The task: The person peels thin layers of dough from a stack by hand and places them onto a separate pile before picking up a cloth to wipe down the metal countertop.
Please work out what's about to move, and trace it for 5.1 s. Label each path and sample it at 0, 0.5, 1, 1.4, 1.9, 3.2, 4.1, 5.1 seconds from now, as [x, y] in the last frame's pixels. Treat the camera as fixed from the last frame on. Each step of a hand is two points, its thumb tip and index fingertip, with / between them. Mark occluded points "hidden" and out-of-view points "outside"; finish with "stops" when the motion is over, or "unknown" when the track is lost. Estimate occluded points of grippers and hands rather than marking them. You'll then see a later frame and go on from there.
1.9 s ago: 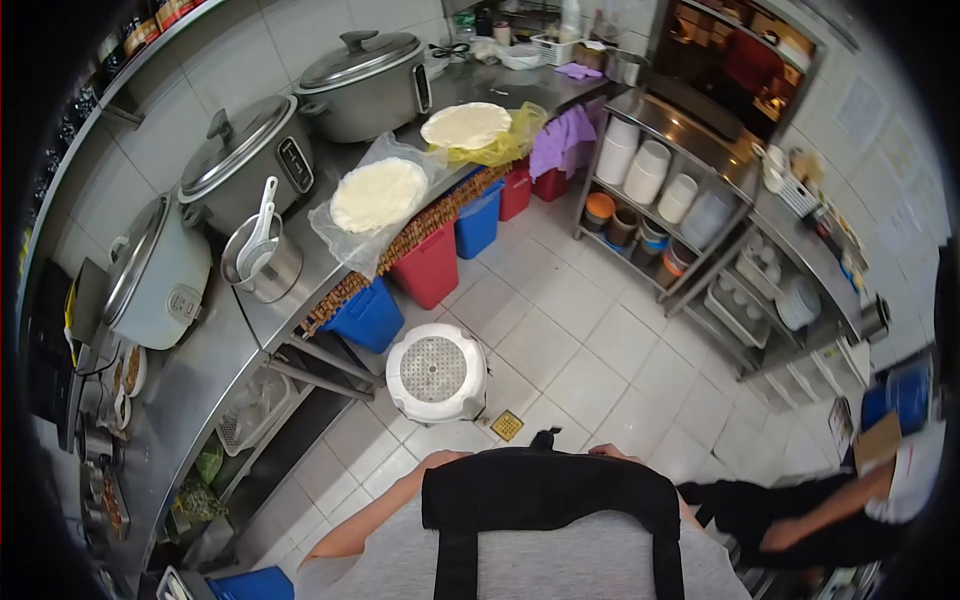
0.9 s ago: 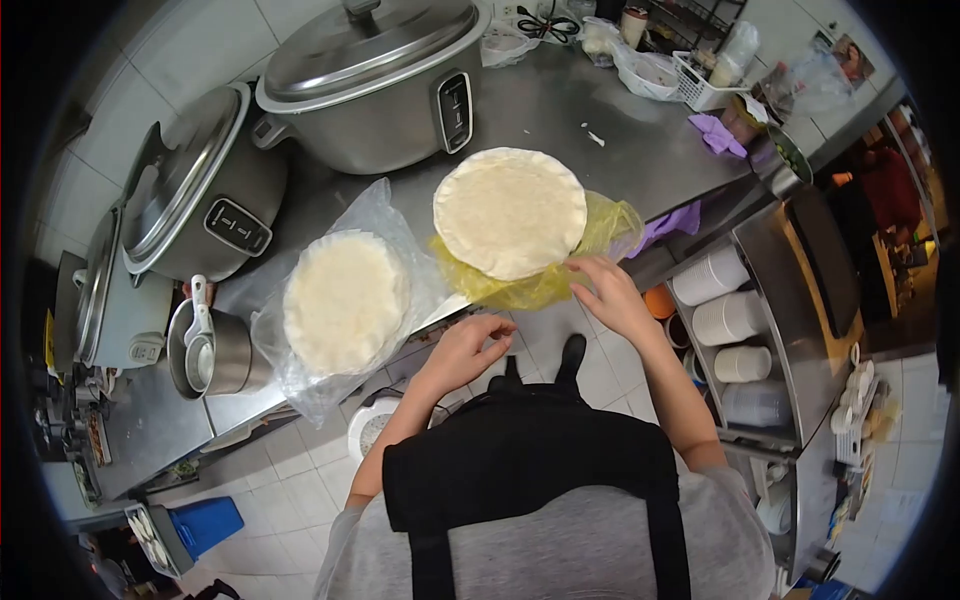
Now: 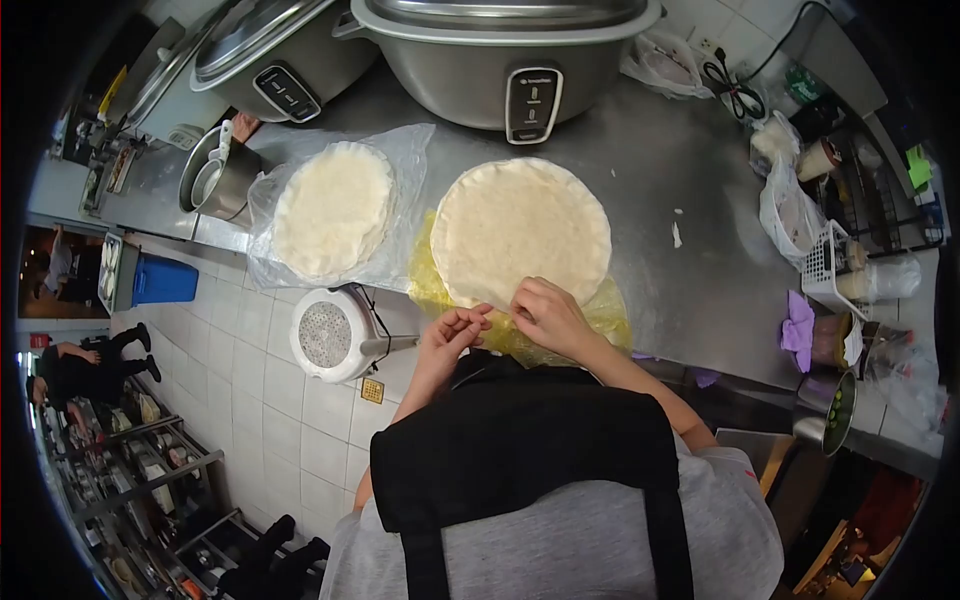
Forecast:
single thin dough sheet: [521, 240] [520, 232] [517, 229] [516, 221] [516, 215] [526, 239] [524, 238] [515, 237]
left hand: [473, 321]/[480, 314] [492, 297]/[497, 302] [485, 297]/[489, 297] [466, 273]/[471, 260] [458, 269]/[457, 249] [576, 302]/[585, 275] [580, 290]/[576, 282] [561, 281]/[551, 280]
right hand: [517, 317]/[520, 308] [518, 298]/[519, 295] [501, 301]/[505, 292] [504, 281]/[508, 274] [513, 244]/[522, 241] [596, 306]/[589, 292] [601, 293]/[594, 285] [574, 286]/[599, 245]

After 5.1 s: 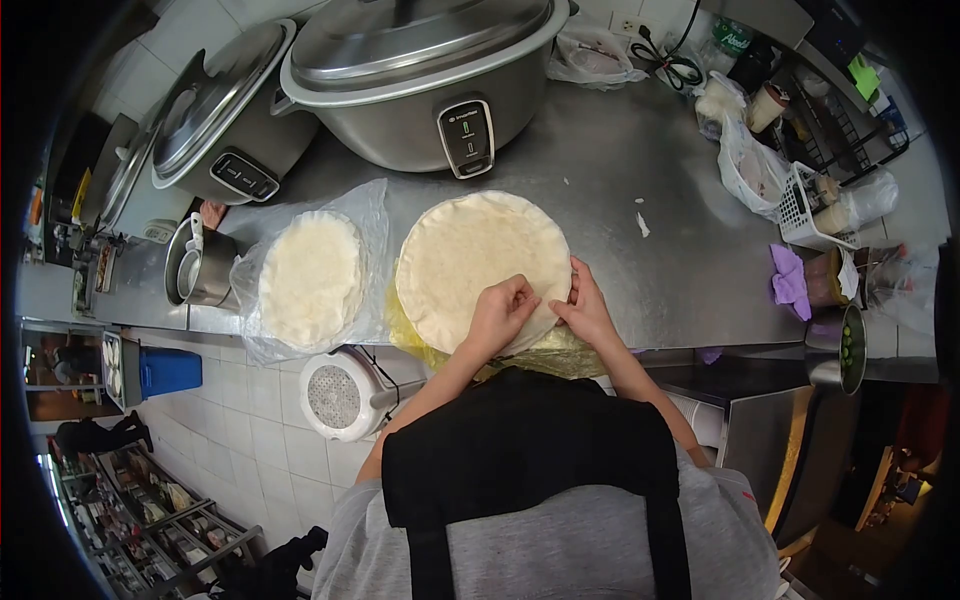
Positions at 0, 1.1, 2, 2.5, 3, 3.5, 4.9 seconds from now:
thick round stack of dough wrappers: [482, 271] [475, 282] [483, 294] [479, 297] [480, 297] [481, 299] [503, 302]
single thin dough sheet: [482, 268] [468, 276] [471, 282] [466, 284] [462, 284] [454, 290] [469, 296]
left hand: [536, 300]/[526, 302] [524, 277]/[509, 275] [521, 271]/[513, 268] [539, 262]/[527, 255] [524, 258]/[514, 256] [499, 258]/[492, 260] [481, 266]/[467, 257]
right hand: [552, 301]/[567, 255] [541, 265]/[545, 248] [543, 276]/[548, 260] [543, 263]/[554, 263] [541, 265]/[555, 260] [544, 261]/[555, 260] [556, 265]/[571, 250]

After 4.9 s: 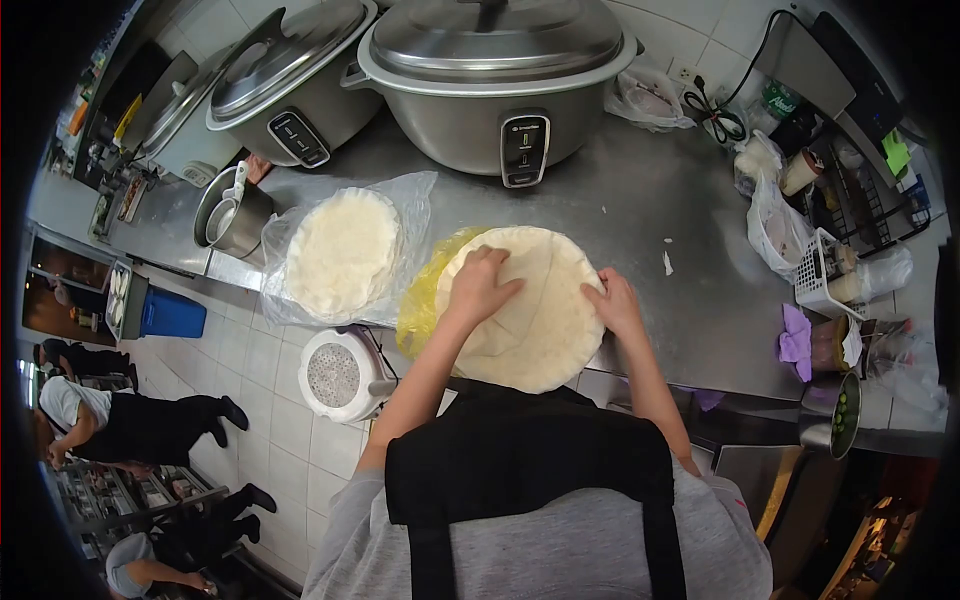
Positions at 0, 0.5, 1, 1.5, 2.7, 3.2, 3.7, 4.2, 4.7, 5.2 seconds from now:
thick round stack of dough wrappers: [525, 310] [533, 308] [534, 305] stops
single thin dough sheet: [497, 297] [499, 296] [498, 291] [506, 289] [489, 283] [493, 292] [488, 276] [483, 273] [496, 262] [491, 266]
left hand: [513, 271]/[501, 261] [508, 248]/[502, 248] [504, 244]/[492, 239] [507, 233]/[499, 234] [507, 337]/[506, 313] [496, 287]/[492, 284] [485, 251]/[486, 254] [507, 275]/[497, 245] [498, 267]/[478, 258] [501, 250]/[491, 233]
right hand: [582, 285]/[598, 275] [571, 243]/[579, 256] [577, 241]/[584, 239] [561, 235]/[581, 238] [533, 331]/[528, 315] [517, 287]/[517, 284] [501, 247]/[501, 250] [535, 250]/[531, 241] [536, 271]/[532, 261] [514, 246]/[518, 232]

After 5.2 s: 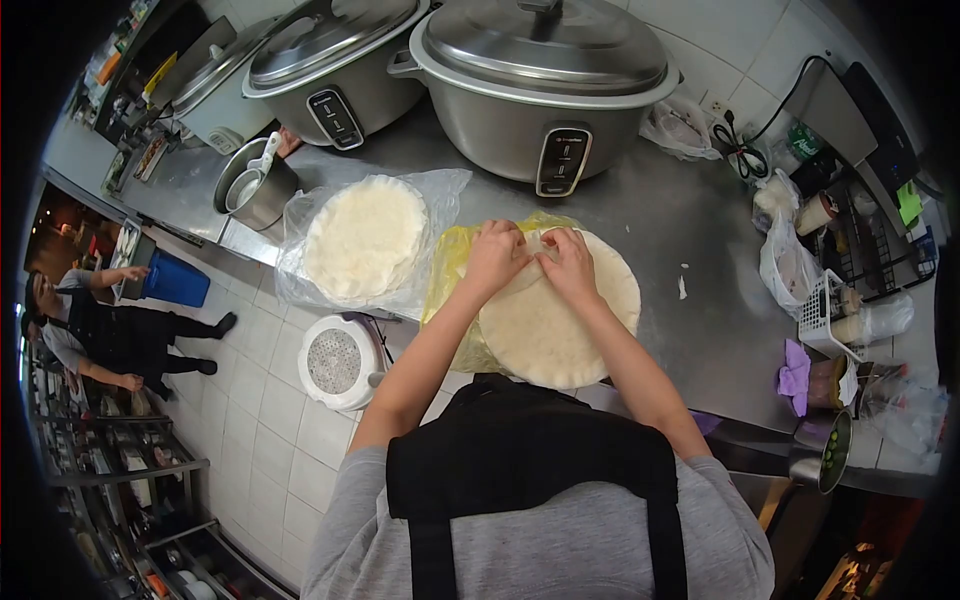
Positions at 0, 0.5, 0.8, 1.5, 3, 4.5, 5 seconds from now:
left hand: [528, 255]/[520, 237] [524, 257]/[525, 239] [529, 254]/[526, 238] [525, 251]/[523, 235] [521, 250]/[517, 241] [538, 300]/[525, 257] [516, 290]/[509, 283]
right hand: [541, 253]/[546, 240] [542, 250]/[549, 247] [544, 245]/[548, 242] stops

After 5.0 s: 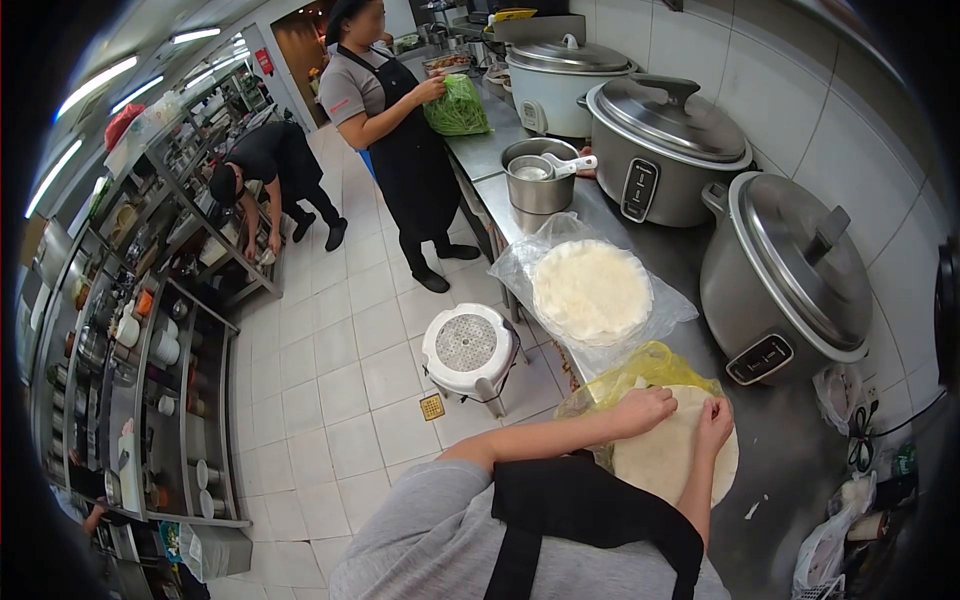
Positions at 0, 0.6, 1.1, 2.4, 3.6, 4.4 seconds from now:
left hand: [666, 419]/[666, 411] [669, 412]/[663, 399] stops
right hand: [709, 402]/[711, 406] [709, 397]/[716, 394] [714, 405]/[719, 396] [694, 412]/[692, 402] [683, 409]/[689, 397] [675, 399]/[679, 380]

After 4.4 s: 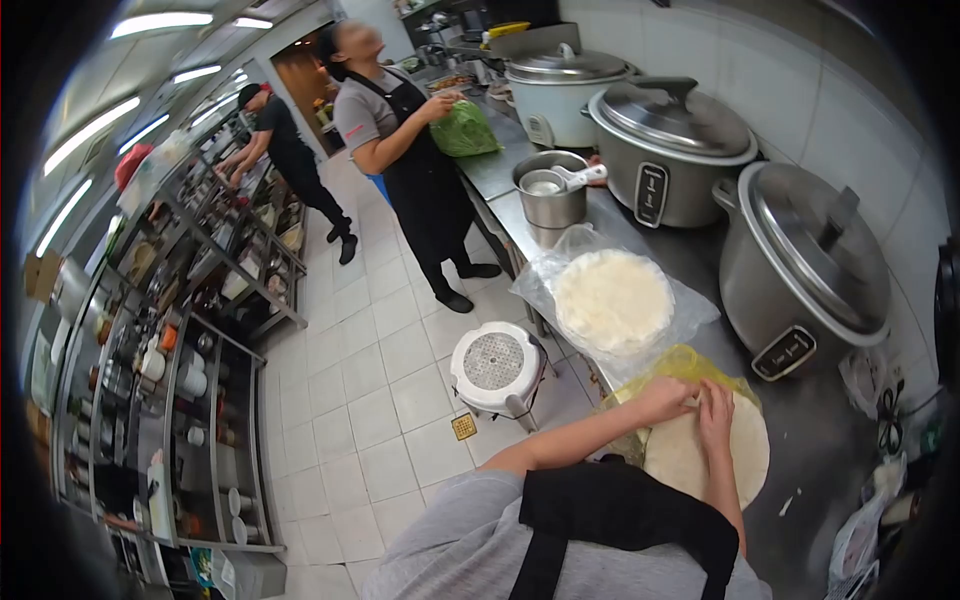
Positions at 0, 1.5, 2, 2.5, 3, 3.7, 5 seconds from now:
single thin dough sheet: [686, 408] [544, 382] [494, 440] [530, 300] [607, 292] stops
left hand: [688, 411]/[691, 397] [525, 357]/[528, 353] [493, 438]/[503, 407] [504, 268]/[505, 260] [574, 314]/[579, 311] [601, 293]/[595, 266] [542, 324]/[548, 298]
right hand: [703, 401]/[706, 382] [567, 361]/[569, 349] [503, 431]/[498, 425] [584, 260]/[575, 253] [632, 333]/[628, 325] [614, 279]/[624, 257] [719, 454]/[741, 447]

